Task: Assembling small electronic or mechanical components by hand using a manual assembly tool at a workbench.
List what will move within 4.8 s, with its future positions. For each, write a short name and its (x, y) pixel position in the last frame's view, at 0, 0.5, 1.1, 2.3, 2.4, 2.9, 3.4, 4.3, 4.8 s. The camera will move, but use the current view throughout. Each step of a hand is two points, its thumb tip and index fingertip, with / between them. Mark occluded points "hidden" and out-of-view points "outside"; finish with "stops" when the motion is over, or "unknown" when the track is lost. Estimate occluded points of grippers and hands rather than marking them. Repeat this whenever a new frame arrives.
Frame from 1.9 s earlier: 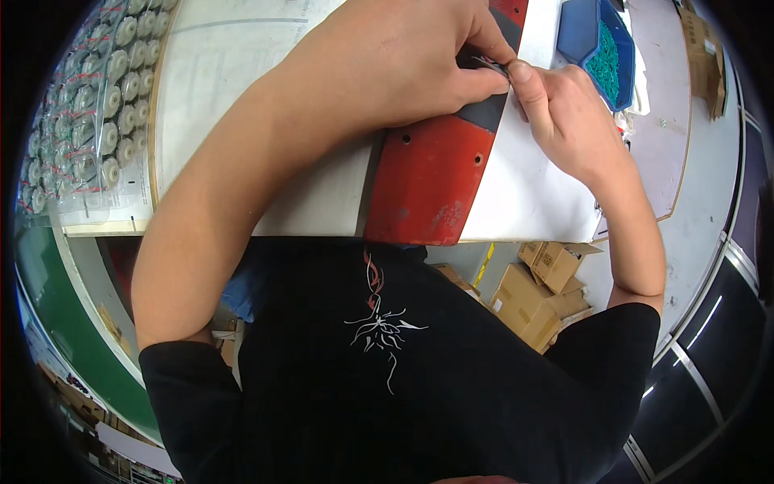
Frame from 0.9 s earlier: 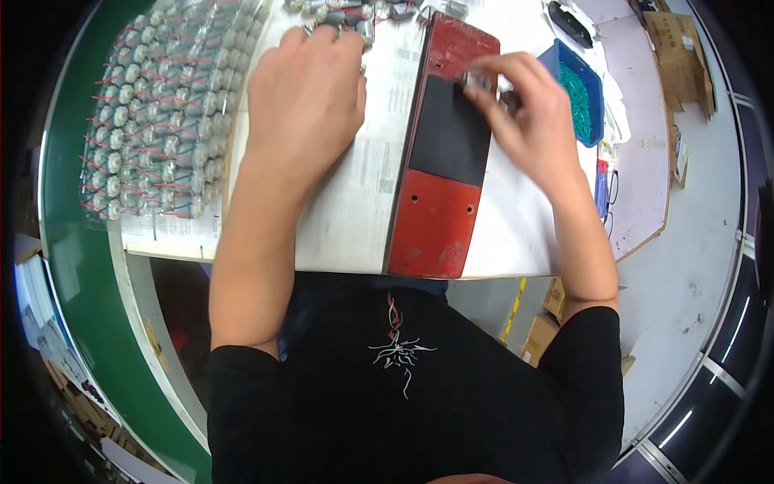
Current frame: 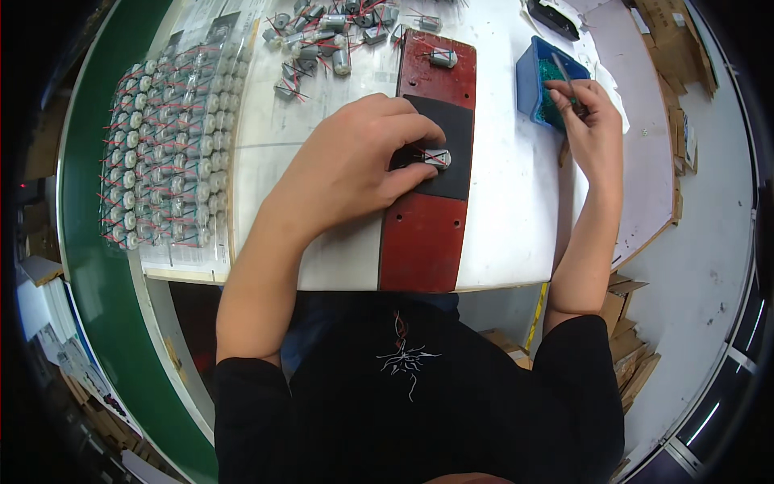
flat-blade screwdriver: (573, 97) (581, 84) (560, 89) (491, 129) (490, 130) (499, 125) (467, 144) (469, 147) (469, 140)
left hand: (426, 169)/(432, 142) (441, 164)/(445, 136) (448, 164)/(454, 148) (428, 150)/(425, 137) (425, 154)/(426, 139) (447, 160)/(443, 140) (447, 163)/(444, 140) (450, 160)/(447, 144) (449, 159)/(444, 135)
right hand: (551, 92)/(553, 85) (517, 117)/(521, 112) (477, 157)/(472, 146) (450, 150)/(456, 141) (449, 149)/(456, 141) (458, 145)/(470, 140) (469, 143)/(490, 151) (470, 149)/(497, 166) (470, 142)/(499, 159)

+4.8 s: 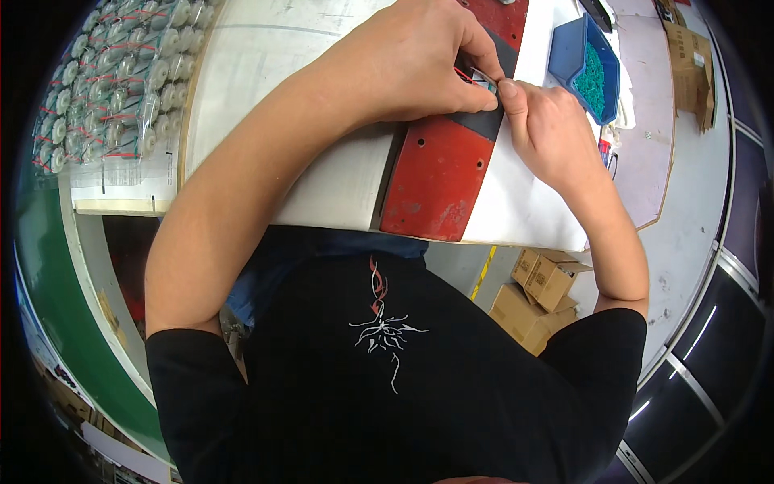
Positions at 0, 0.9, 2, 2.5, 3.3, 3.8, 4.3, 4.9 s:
flat-blade screwdriver: (495, 82) (629, 66) (580, 79) (588, 88) (582, 71) (532, 74) (534, 70) (539, 70)
small silver wired motor: (483, 82) (498, 0) stops
small silver wired motor: hidden hidden hidden (491, 61) (491, 61) (485, 78) (482, 80) (476, 76)
left hand: (489, 93)/(487, 67) outside (502, 72)/(508, 46) (508, 75)/(508, 58) (498, 66)/(509, 41) (472, 73)/(472, 53) (465, 82)/(468, 64) (492, 86)/(489, 64)
right hand: (500, 84)/(517, 112) (595, 32)/(607, 22) (533, 68)/(530, 67) (530, 73)/(532, 60) (542, 62)/(529, 50) (488, 79)/(488, 74) (486, 72)/(487, 64) (496, 74)/(500, 69)

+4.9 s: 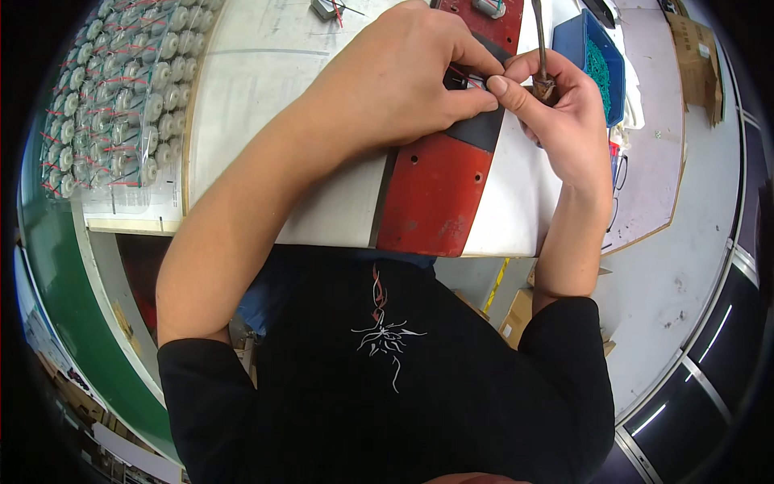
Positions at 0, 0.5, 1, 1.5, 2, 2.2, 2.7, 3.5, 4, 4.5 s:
flat-blade screwdriver: (543, 75) (510, 82) (505, 80) (506, 90) (571, 103) (525, 94) (637, 82) (615, 103) (615, 117) (623, 128)
small silver wired motor: (476, 85) (483, 83) (488, 83) (487, 86) (490, 87) (468, 61) (491, 17) stops
left hand: (492, 95)/(489, 72) (491, 92)/(496, 72) (489, 91)/(490, 76) (502, 104)/(504, 80) (509, 45)/(492, 23) outside (373, 10)/outside (507, 96)/(505, 73) (540, 111)/(525, 94) (564, 116)/(550, 110)
right hand: (498, 81)/(503, 76) (515, 82)/(532, 94) (514, 67)/(528, 91) (508, 85)/(526, 110) (526, 82)/(523, 81) (487, 69)/(486, 47) (604, 55)/(608, 51) (584, 89)/(577, 80) (569, 107)/(567, 93) (588, 124)/(586, 101)

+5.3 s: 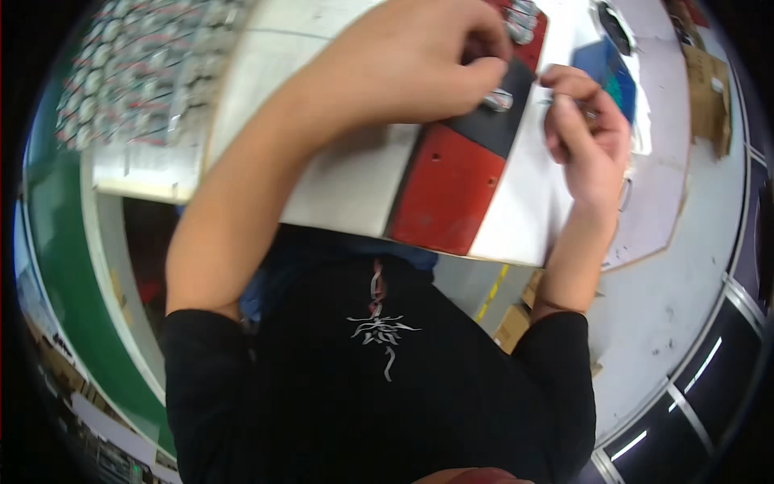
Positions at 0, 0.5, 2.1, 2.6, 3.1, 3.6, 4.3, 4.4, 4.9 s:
flat-blade screwdriver: (589, 114) (568, 97) (524, 94) (519, 91) (519, 95) (560, 94) (600, 104) (660, 111) (638, 118)
small silver wired motor: (497, 99) (519, 109) (510, 105) (510, 105) (505, 102) (518, 57) (539, 43) stops
left hand: (516, 68)/(505, 65) (518, 81)/(500, 78) (514, 110)/(511, 89) (510, 108)/(508, 91) (514, 110)/(503, 93) outside outside (479, 3)/outside (514, 77)/(508, 58)
right hand: (566, 98)/(558, 85) (528, 98)/(525, 89) (530, 96)/(541, 108) (527, 96)/(535, 113) (527, 103)/(539, 120) (529, 72)/(533, 60) (571, 67)/(577, 54) (621, 80)/(631, 71) (611, 98)/(616, 97)

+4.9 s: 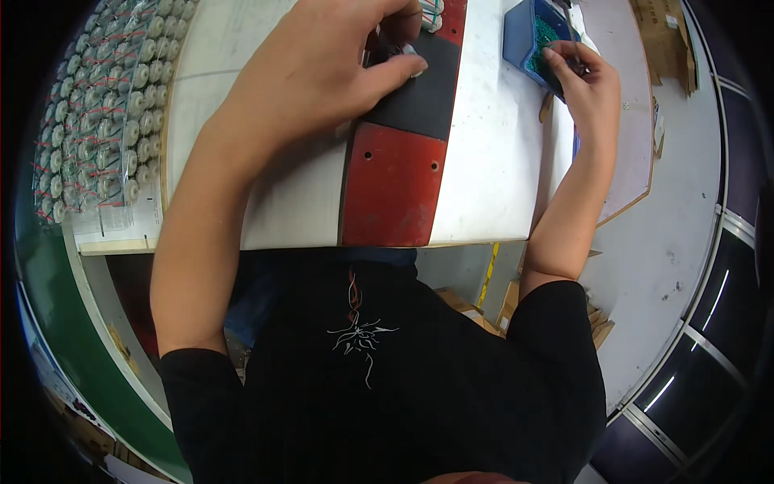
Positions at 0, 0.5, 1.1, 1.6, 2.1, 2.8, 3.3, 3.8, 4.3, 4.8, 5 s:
flat-blade screwdriver: (578, 63) (594, 54) (574, 56) (567, 68) (530, 68) (550, 66) (487, 67) (488, 70) (494, 72) (481, 85) (457, 82)
small silver wired motor: (411, 58) (424, 74) (422, 77) (420, 76) (420, 76) (420, 76) (428, 83) (428, 89) (428, 81) stops
tiny green plastic piece: hidden hidden hidden hidden (473, 69) (490, 68) hidden hidden hidden hidden hidden
left hand: (416, 57)/(405, 40) (430, 72)/(410, 60) (418, 74)/(427, 55) (460, 80)/(452, 54) (467, 74)/(466, 61) (427, 83)/(427, 62) (415, 87)/(414, 71) (428, 80)/(417, 70) (449, 92)/(439, 69) (442, 91)/(442, 72) (438, 93)/(439, 74)
right hand: (544, 51)/(550, 48) (563, 43)/(568, 36) (545, 46)/(552, 47) (521, 57)/(521, 41) (484, 79)/(478, 60) (496, 71)/(493, 59) (440, 83)/(443, 71) (441, 79)/(446, 70) (448, 78)/(455, 73) (488, 94)/(484, 87) (459, 92)/(474, 95)

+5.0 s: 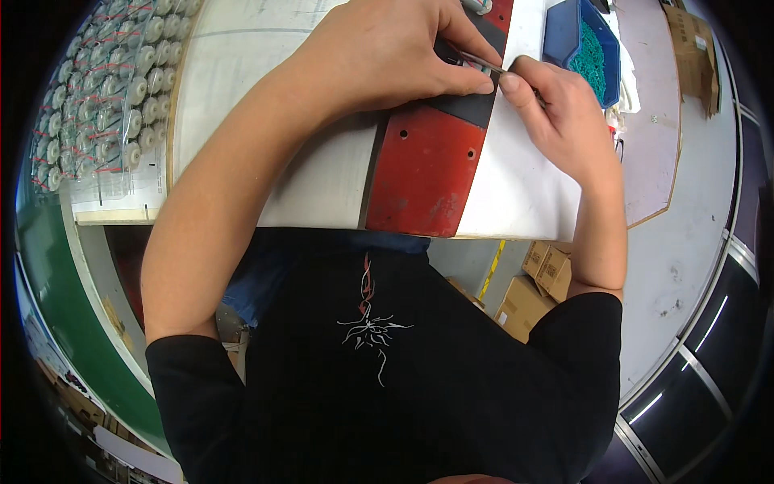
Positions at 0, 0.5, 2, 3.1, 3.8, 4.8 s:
flat-blade screwdriver: (499, 70) (493, 65) (592, 57) (623, 68) (575, 77) (605, 101)
small silver wired motor: (476, 68) (480, 68) (477, 10) (477, 10) (477, 10) hidden
small silver wired motor: hidden hidden outside (474, 77) (489, 82) hidden
left hand: (486, 78)/(486, 59) (487, 77)/(487, 58) outside (466, 80)/(473, 53) (492, 65)/(497, 43) (539, 75)/(524, 67)
right hand: (502, 81)/(514, 87) (499, 66)/(511, 87) (545, 20)/(553, 3) (600, 46)/(601, 42) (519, 48)/(516, 35) (552, 83)/(555, 65)

